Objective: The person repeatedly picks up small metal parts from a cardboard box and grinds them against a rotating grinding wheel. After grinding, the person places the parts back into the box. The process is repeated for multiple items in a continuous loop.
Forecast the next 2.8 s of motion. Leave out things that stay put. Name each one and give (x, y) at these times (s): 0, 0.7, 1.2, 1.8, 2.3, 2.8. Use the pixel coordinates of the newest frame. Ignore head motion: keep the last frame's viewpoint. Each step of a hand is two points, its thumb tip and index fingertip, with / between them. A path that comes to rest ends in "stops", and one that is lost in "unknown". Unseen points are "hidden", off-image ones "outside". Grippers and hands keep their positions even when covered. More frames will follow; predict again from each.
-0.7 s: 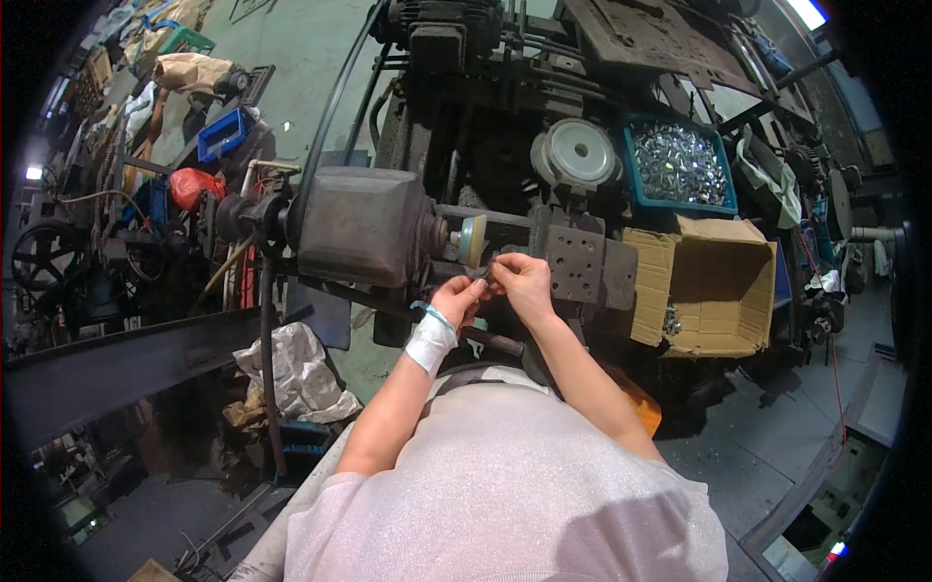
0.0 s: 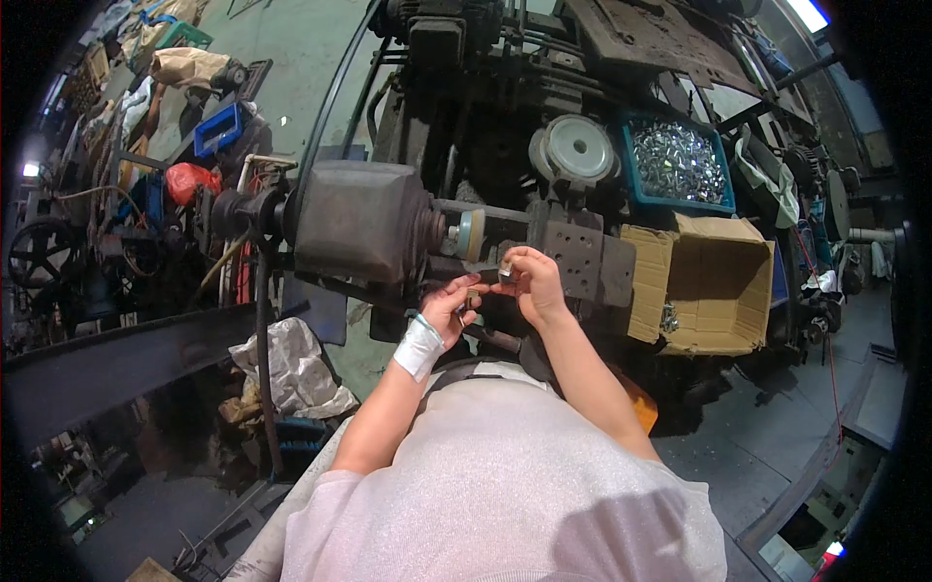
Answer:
small shiny metal part: (505, 271) (485, 286) (477, 265) (482, 275) (478, 266) (482, 268)
right hand: (510, 258)/(506, 257) (495, 280)/(494, 277) (487, 253)/(486, 256) (493, 265)/(489, 261) (489, 254)/(487, 255) (499, 253)/(494, 253)

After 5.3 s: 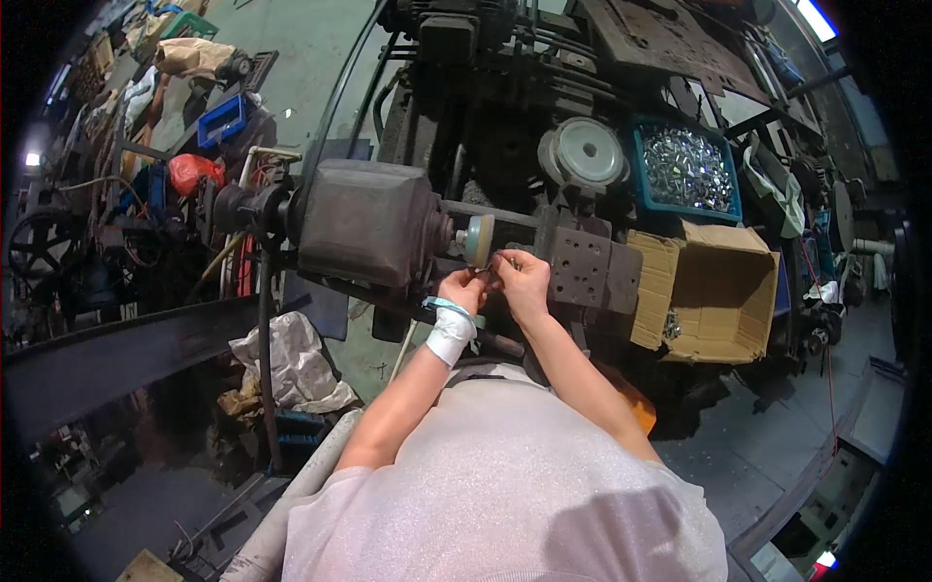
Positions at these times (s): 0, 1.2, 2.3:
left hand: (483, 274)/(485, 277) (470, 321)/(472, 318) (474, 351)/(476, 347)
right hand: (496, 258)/(492, 258) (709, 187)/(694, 190) (655, 320)/(657, 301)

